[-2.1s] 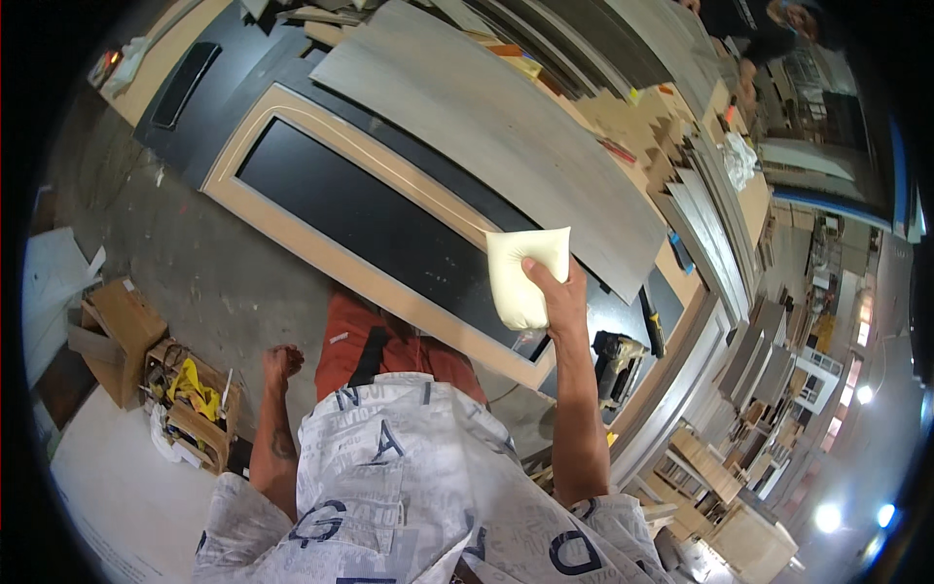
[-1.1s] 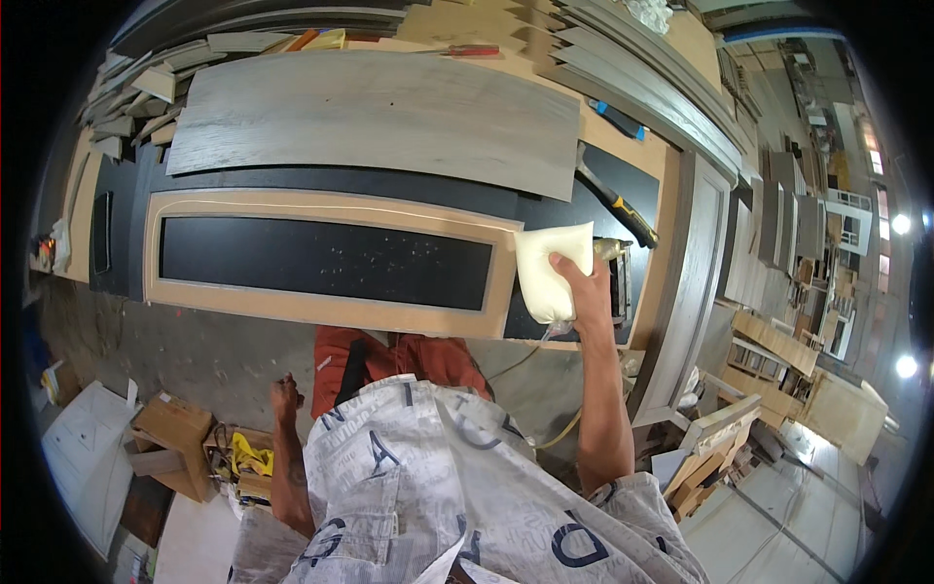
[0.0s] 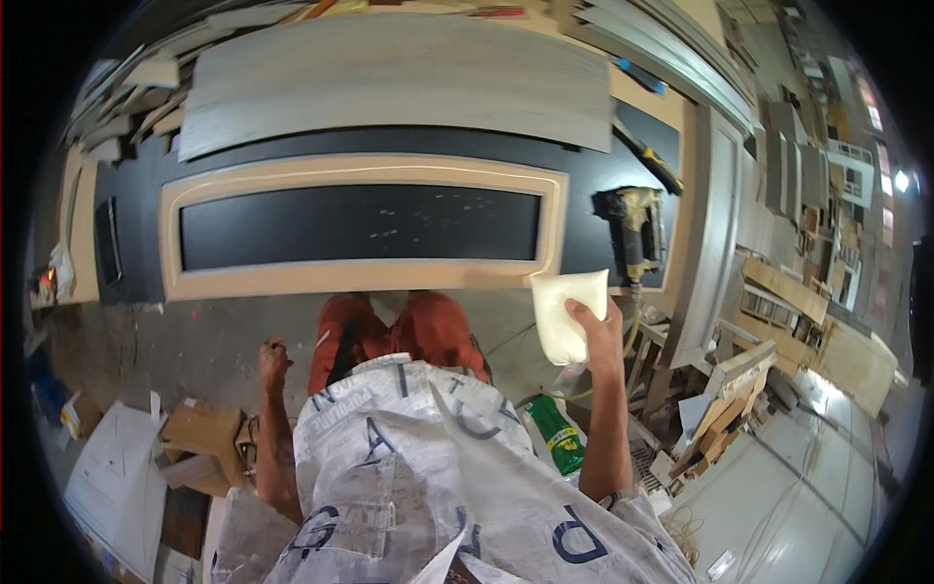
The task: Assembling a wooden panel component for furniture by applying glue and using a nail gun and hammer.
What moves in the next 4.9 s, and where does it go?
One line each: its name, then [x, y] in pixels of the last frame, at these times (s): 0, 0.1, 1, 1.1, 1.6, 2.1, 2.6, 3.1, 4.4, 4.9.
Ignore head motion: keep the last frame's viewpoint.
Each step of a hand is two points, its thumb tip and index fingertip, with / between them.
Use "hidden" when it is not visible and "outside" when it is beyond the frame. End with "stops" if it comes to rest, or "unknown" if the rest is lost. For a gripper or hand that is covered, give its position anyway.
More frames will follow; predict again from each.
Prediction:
pale yellow glue bag: [568, 314] [559, 311] [375, 277] [350, 273] [236, 258] [199, 251] [193, 211] [100, 247] [61, 268] [61, 268]
grey wood-grain panel: [397, 76] [397, 76] [397, 76] [397, 76] [397, 76] [397, 76] [397, 76] [397, 76] [397, 76] [376, 74]
left hand: [279, 345]/[283, 338] [277, 351]/[281, 341] [288, 381]/[292, 378] [290, 382]/[294, 378] [305, 388]/[309, 385] [310, 389]/[314, 385] [292, 389]/[298, 385] [100, 304]/[110, 252] [78, 298]/[85, 297] [209, 98]/[200, 106]
right hand: [571, 305]/[570, 293] [559, 301]/[560, 286] [345, 273]/[351, 253] [319, 271]/[327, 252] [212, 260]/[223, 243] [179, 255]/[192, 237] [170, 212]/[187, 188] [84, 257]/[97, 219] [153, 199]/[166, 202] [587, 95]/[609, 107]

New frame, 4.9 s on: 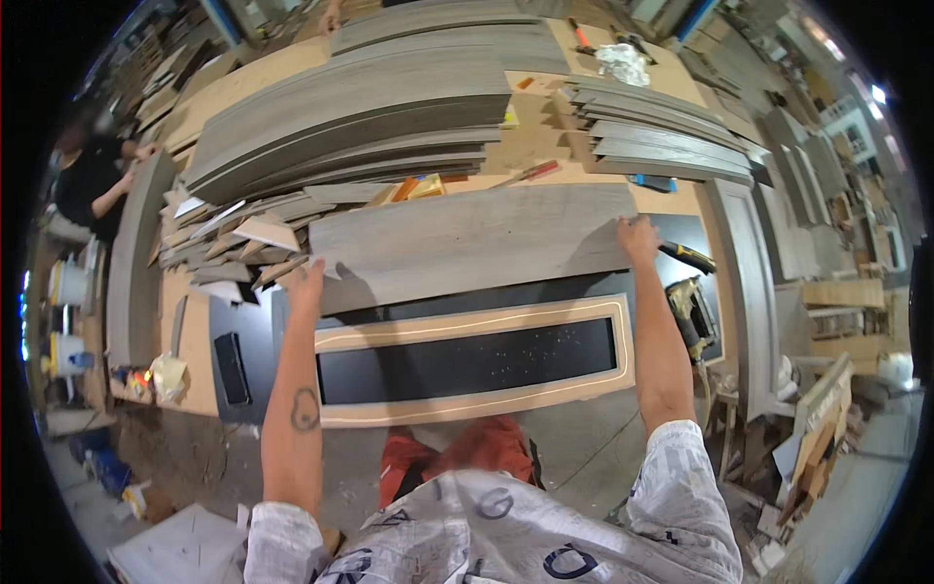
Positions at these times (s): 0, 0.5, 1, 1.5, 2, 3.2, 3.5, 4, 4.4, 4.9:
grey wood-grain panel: [474, 241] [519, 324] [492, 405] [460, 377] [465, 364] [470, 364] [454, 363] stops
left hand: [333, 256]/[320, 260] [228, 326]/[251, 291] [305, 447]/[310, 429] [312, 414]/[312, 408] [310, 402]/[309, 398] [319, 442]/[321, 437] [333, 426]/[325, 429] [333, 422]/[334, 429] [337, 423]/[344, 423] [337, 417]/[326, 422]
right hand: [632, 222]/[651, 225] [724, 303]/[717, 282] [682, 362]/[678, 355] [674, 341]/[683, 336] [662, 339]/[676, 333] [633, 329]/[650, 318] [644, 319]/[662, 308] [655, 304]/[674, 297] [659, 295]/[675, 290] [650, 298]/[655, 288]

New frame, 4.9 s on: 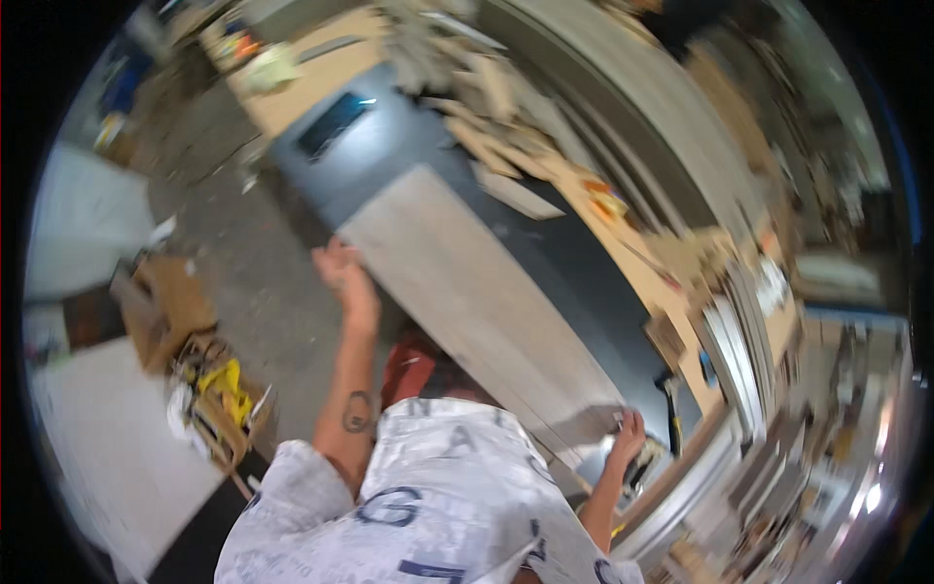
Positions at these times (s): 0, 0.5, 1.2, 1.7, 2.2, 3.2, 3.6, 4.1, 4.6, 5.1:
grey wood-grain panel: [482, 307] [507, 340] [495, 341] [515, 343] [515, 355] [510, 350] [515, 355] [508, 335] [470, 320] [476, 319]
left hand: [348, 250]/[331, 243] [443, 373]/[457, 375] [490, 403]/[484, 405] [398, 236]/[380, 219] [398, 209]/[379, 190] [402, 185]/[388, 165] [360, 240]/[340, 221] [366, 261]/[341, 248] [376, 273]/[366, 279] [398, 291]/[382, 295]
right hand: [627, 415]/[633, 412] [618, 399]/[619, 396] [618, 412]/[622, 409] [599, 438]/[621, 432] [602, 436]/[615, 443] [612, 417]/[627, 422] [574, 464]/[592, 469] [580, 408]/[605, 403] [436, 196]/[451, 178] [470, 221]/[480, 202]

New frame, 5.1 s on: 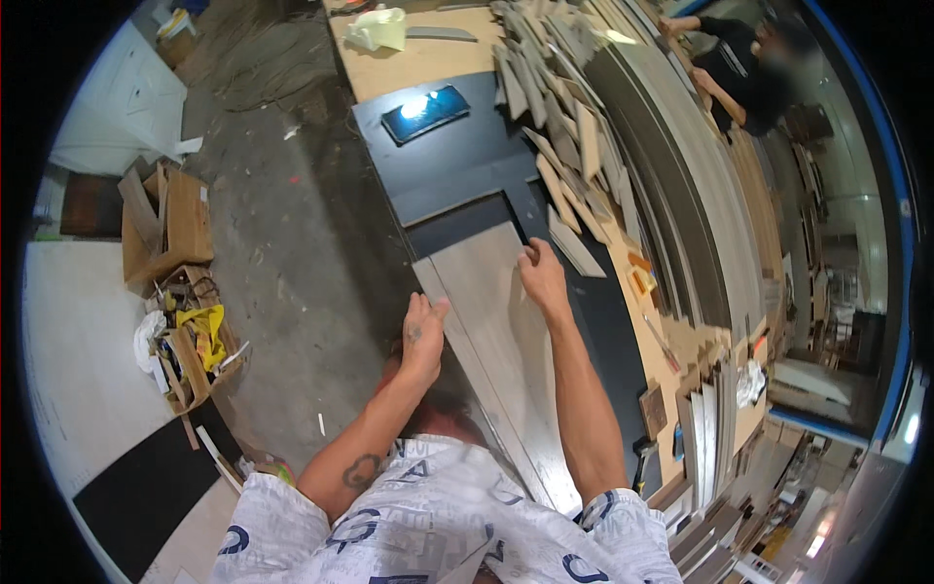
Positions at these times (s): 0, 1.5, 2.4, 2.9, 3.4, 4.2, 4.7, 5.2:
grey wood-grain panel: [504, 350] [532, 415] [533, 414] [533, 407] [524, 398] [478, 371] [481, 377] [480, 379]
yellow pneumatic nail gun: [601, 516] [601, 516] [601, 516] [601, 516] [601, 516] [596, 531] [586, 532] [587, 531]
left hand: [442, 303]/[416, 299] [527, 485]/[523, 496] [536, 505]/[537, 505] [466, 331]/[456, 316] [446, 225]/[439, 193] [442, 207]/[427, 176] [440, 217]/[428, 181] [432, 213]/[426, 179]
right hand: [525, 257]/[536, 241] [596, 457]/[604, 443] [605, 467]/[609, 456] [563, 495]/[579, 486] [578, 493]/[583, 492] [593, 526]/[598, 523] [580, 530]/[575, 533] [580, 530]/[578, 532]

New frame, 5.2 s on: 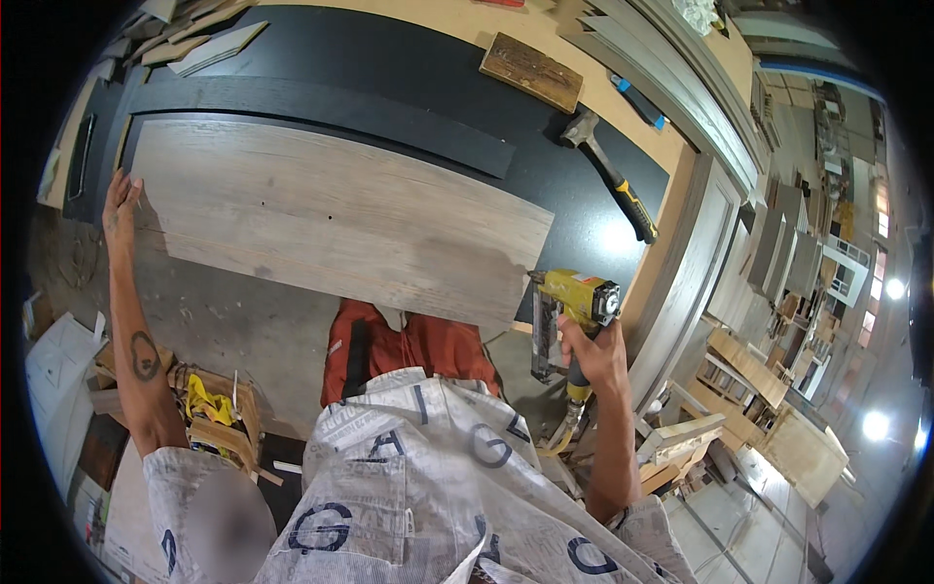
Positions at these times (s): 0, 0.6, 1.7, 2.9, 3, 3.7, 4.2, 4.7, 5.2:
yellow pneumatic nail gun: [574, 317] [575, 314] [566, 358] [536, 370] [534, 370] [549, 360] [587, 271] [588, 272] [589, 258]
right hand: [563, 320]/[565, 324] [565, 317]/[565, 325] [552, 364]/[549, 370] [520, 383]/[520, 390] [519, 380]/[520, 386] [537, 368]/[535, 381] [583, 265]/[576, 279] [586, 268]/[581, 280] [585, 253]/[581, 272]

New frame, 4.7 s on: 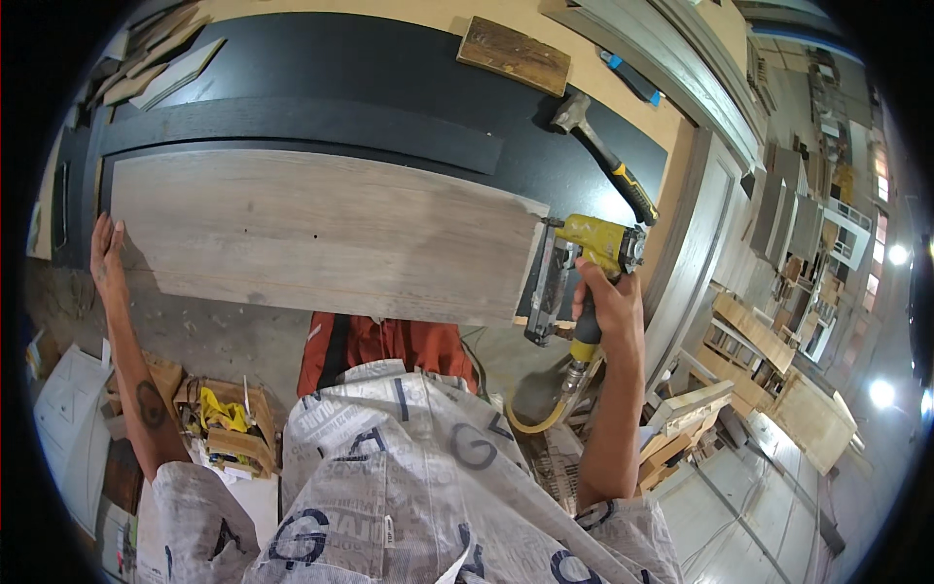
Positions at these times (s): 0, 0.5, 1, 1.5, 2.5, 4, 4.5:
grey wood-grain panel: [330, 237] [331, 234] [329, 231] [320, 228] [317, 224] [258, 214] [262, 216]
yellow pneumatic nail gun: [585, 267] [587, 253] [576, 241] [514, 227] [465, 357] [329, 347] [319, 348]
left hand: [115, 225]/[104, 213] [115, 228]/[104, 213] [121, 221]/[108, 212] [128, 218]/[114, 211] [128, 215]/[116, 207] [141, 216]/[130, 207] [139, 216]/[129, 208]
right hand: [584, 261]/[578, 273] [582, 246]/[578, 265] [559, 239]/[562, 252] [501, 220]/[505, 237] [449, 374]/[456, 376] [310, 369]/[324, 369] [298, 367]/[320, 368]

